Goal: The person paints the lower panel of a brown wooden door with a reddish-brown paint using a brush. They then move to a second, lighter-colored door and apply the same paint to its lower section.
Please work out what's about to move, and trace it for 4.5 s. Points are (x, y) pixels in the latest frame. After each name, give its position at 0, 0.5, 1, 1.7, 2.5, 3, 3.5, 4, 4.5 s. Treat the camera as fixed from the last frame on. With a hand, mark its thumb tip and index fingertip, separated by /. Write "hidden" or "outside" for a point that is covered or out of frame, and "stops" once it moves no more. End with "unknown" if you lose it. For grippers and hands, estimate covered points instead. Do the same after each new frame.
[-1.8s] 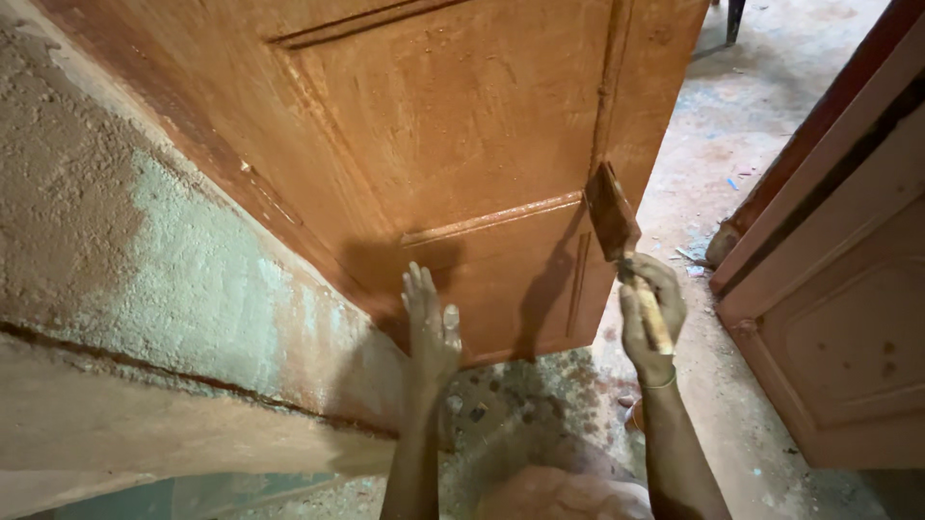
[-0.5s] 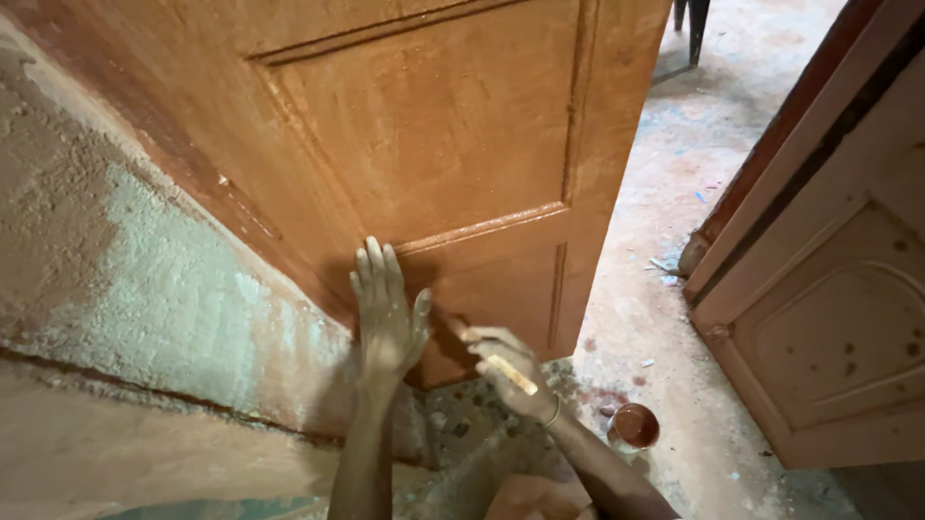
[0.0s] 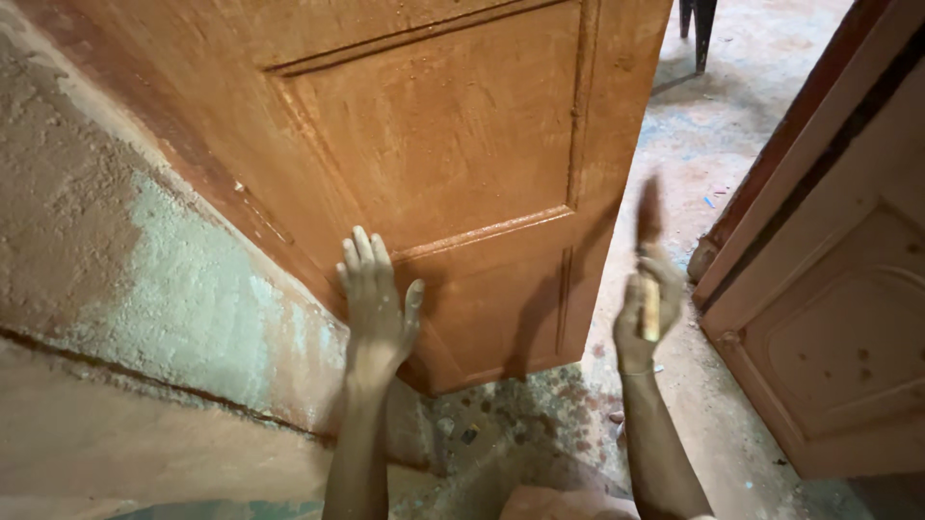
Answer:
wide paintbrush with wooden handle: (649, 254) (585, 238) (476, 280) (487, 245) (606, 231) (579, 347) (593, 317) (601, 372) (635, 410)
left hand: (420, 281)/(373, 238) (417, 277)/(367, 232) (422, 277)/(370, 230) (432, 279)/(384, 234) (451, 303)/(412, 263) (461, 321)/(424, 287) (478, 342)/(447, 309) (490, 367)/(459, 336) (503, 424)/(475, 377)
right hand: (622, 277)/(627, 267) (587, 263)/(583, 251) (497, 301)/(490, 287) (499, 280)/(504, 249) (592, 285)/(595, 270) (588, 356)/(576, 341) (603, 359)/(591, 343) (596, 387)/(595, 377) (644, 438)/(638, 425)

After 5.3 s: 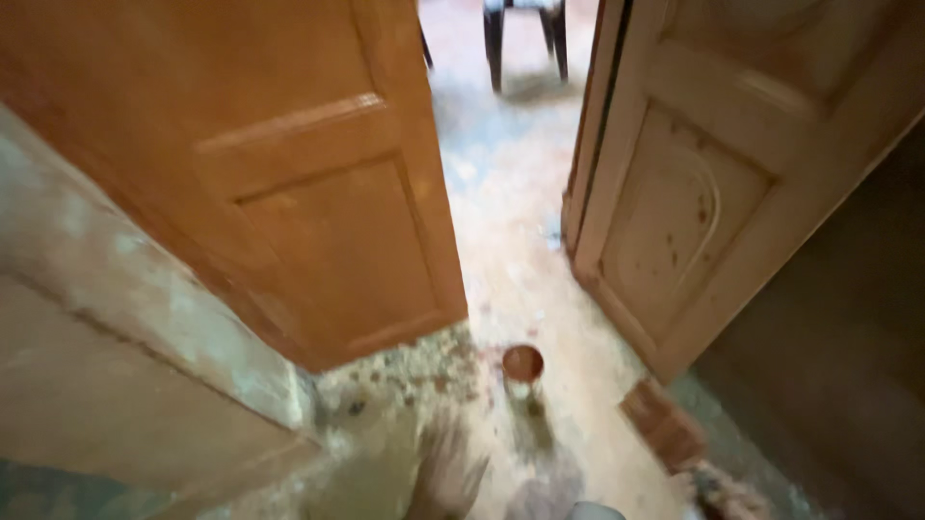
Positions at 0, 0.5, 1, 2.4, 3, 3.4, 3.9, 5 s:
wide paintbrush with wooden handle: (682, 454) (577, 362) (542, 359) (697, 429) (721, 438) (718, 439) (712, 436) (721, 445)
small can of reddish-brown paint: (522, 368) (522, 368) (523, 373) (664, 443) (685, 443) (692, 441) stops
cream panelled door with pinkish back: (715, 166) (715, 166) (715, 166) (715, 166) (715, 166) (670, 235) (610, 227) (485, 199)
left hand: (488, 439)/(462, 395) (485, 365)/(469, 333) (502, 374)/(503, 356) (647, 432)/(645, 432) (666, 421)/(657, 411) (680, 355)/(694, 333) (594, 375)/(600, 348) (471, 309)/(451, 273)
right hand: (710, 426)/(693, 411) (591, 363)/(583, 362) (535, 355)/(533, 358) (690, 417)/(691, 421) (731, 420)/(719, 427) (725, 418)/(716, 425) (715, 417)/(706, 422) (728, 426)/(722, 436)

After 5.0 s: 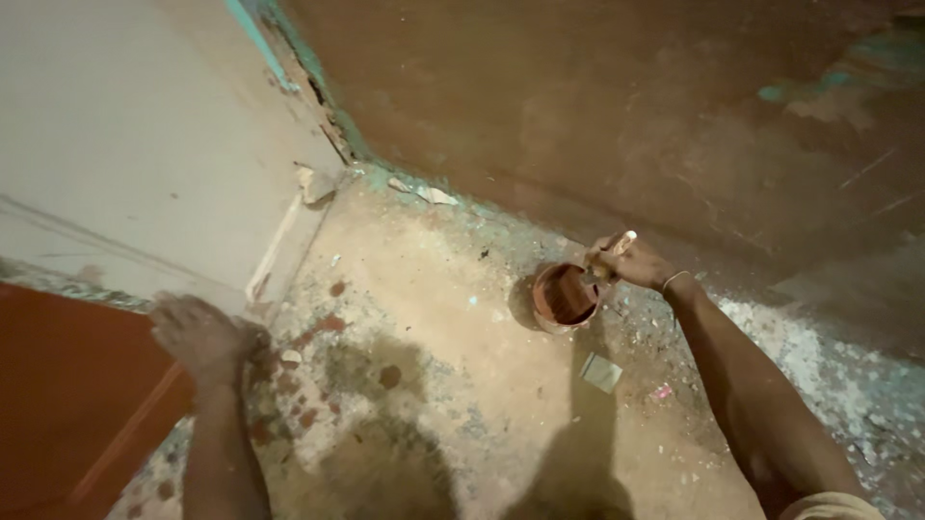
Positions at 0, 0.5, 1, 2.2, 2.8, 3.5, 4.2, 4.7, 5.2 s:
wide paintbrush with wooden handle: (590, 277) (596, 276) (591, 270) (411, 238) (383, 230) (397, 228) stops
small can of reddish-brown paint: (564, 298) (564, 298) (563, 300) (395, 266) stops
brown panelled door with pink back: (79, 390) (79, 390) (79, 390) (79, 390) (79, 390) (79, 390) outside hidden hidden
cream panelled door with pinkish back: (144, 152) (159, 180) (159, 180) (159, 180) (109, 127) outside outside outside (9, 7)
left hand: (245, 312)/(176, 287) (460, 309)/(448, 290) (542, 307)/(531, 286) (398, 276)/(391, 266) (104, 276)/(44, 318) (120, 310)/(101, 281) outside (142, 409)/(109, 424) (192, 289)/(61, 334)
right hand: (587, 254)/(587, 266) (596, 248)/(592, 259) (596, 248)/(589, 257) (410, 230)/(405, 232) (383, 225)/(387, 233) (386, 218)/(386, 231) stops

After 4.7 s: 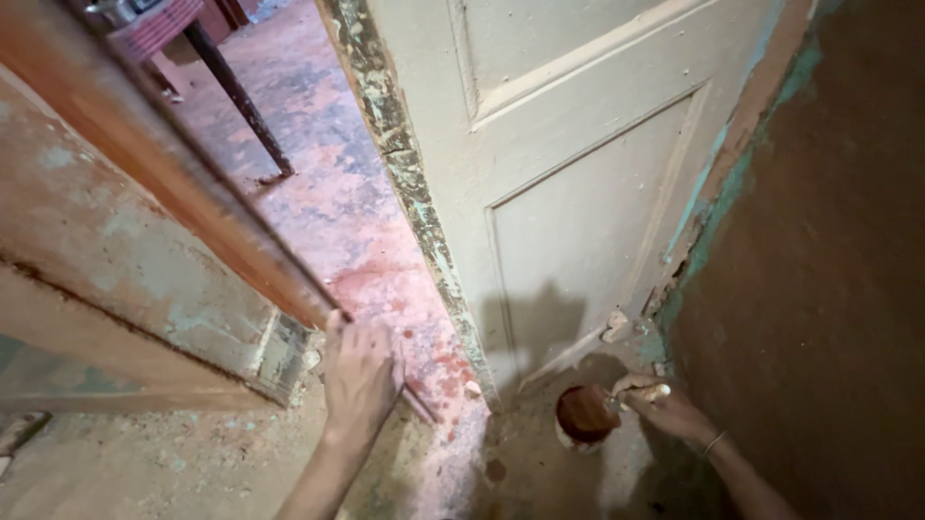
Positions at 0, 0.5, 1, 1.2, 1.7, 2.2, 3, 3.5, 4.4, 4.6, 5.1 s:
wide paintbrush with wooden handle: (611, 403) (611, 408) (614, 397) (613, 405) (606, 402) (608, 399) (623, 397) (632, 338) (627, 254) (587, 248) (550, 232)
brown panelled door with pink back: (202, 195) (201, 288) stops
cream panelled door with pinkish back: (564, 181) (551, 187) (540, 172) (539, 163) (552, 162) (544, 158) (539, 164) stops
left hand: (392, 346)/(378, 334) (470, 318)/(410, 286) (432, 228)/(400, 197) (431, 206)/(397, 174) (480, 216)/(445, 164) (490, 245)/(451, 200) (542, 372)/(521, 333) (516, 361)/(489, 319) (536, 349)/(510, 308) (531, 316)/(500, 280) (473, 249)/(433, 224)
right hand: (617, 392)/(610, 394) (616, 396)/(610, 397) (616, 393)/(612, 396) (614, 397)/(609, 399) (610, 399)/(606, 398) (611, 386)/(608, 388) (634, 374)/(629, 377) (682, 354)/(662, 341) (621, 286)/(613, 304) (580, 274)/(569, 273) (533, 285)/(541, 250)

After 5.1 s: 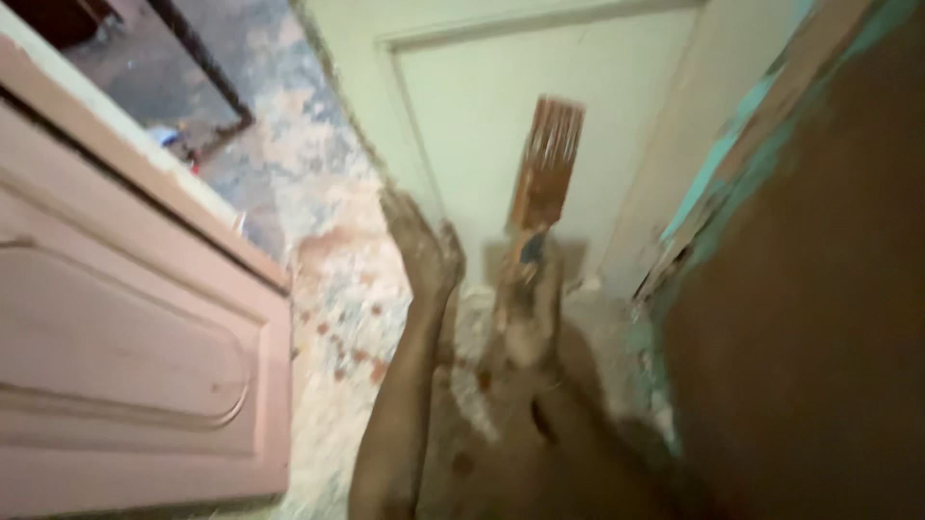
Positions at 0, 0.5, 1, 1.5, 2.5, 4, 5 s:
wide paintbrush with wooden handle: (538, 214) (499, 212) (496, 317) (505, 217) (472, 215) (476, 226) (450, 173)
cream panelled door with pinkish back: (528, 130) (544, 155) (546, 152) (544, 162) stops
left hand: (448, 224)/(401, 194) (441, 237)/(417, 195) (436, 262)/(426, 219) (438, 260)/(428, 217) (399, 229)/(395, 209) (409, 239)/(402, 222) (413, 244)/(407, 227)
right hand: (514, 278)/(526, 234) (493, 277)/(509, 245) (489, 318)/(498, 293) (494, 295)/(504, 260) (472, 284)/(475, 250) (492, 285)/(486, 248) (463, 259)/(467, 211)

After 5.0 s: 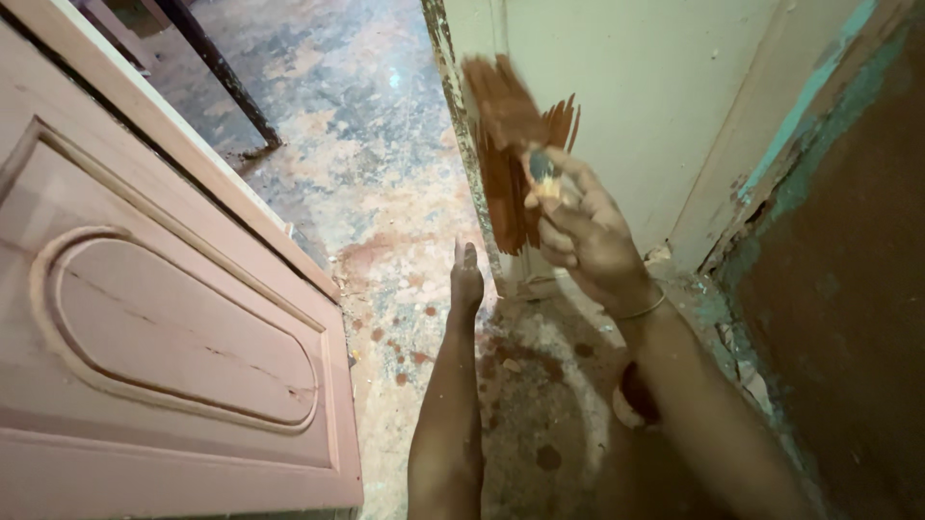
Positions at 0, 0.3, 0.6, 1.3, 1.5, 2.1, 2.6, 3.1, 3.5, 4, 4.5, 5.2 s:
wide paintbrush with wooden handle: (525, 139) (524, 235) (527, 298) (561, 172) (579, 302) (611, 140) (596, 237) (625, 137) (584, 274) (625, 90) (561, 262) (630, 117)
cream panelled door with pinkish back: (622, 123) (622, 123) (622, 123) (610, 116) (616, 116) (617, 118) (612, 118) (607, 119) (608, 110) (614, 114) (613, 118) (623, 116)
left hand: (471, 231)/(459, 218) (467, 228)/(453, 216) (463, 230)/(446, 218) (481, 227)/(457, 212) (481, 224)/(452, 203) (502, 218)/(464, 188) (506, 232)/(470, 198) (505, 233)/(471, 202) (508, 229)/(472, 197) (504, 232)/(471, 203) (501, 228)/(465, 197) (499, 228)/(463, 201)
right hand: (547, 226)/(541, 180) (524, 267)/(529, 242) (525, 288)/(528, 271) (564, 222)/(571, 190) (569, 278)/(569, 255) (607, 228)/(624, 176) (599, 256)/(596, 235) (619, 215)/(633, 172) (578, 276)/(575, 257) (615, 194)/(627, 140) (581, 273)/(565, 233) (639, 184)/(648, 146)

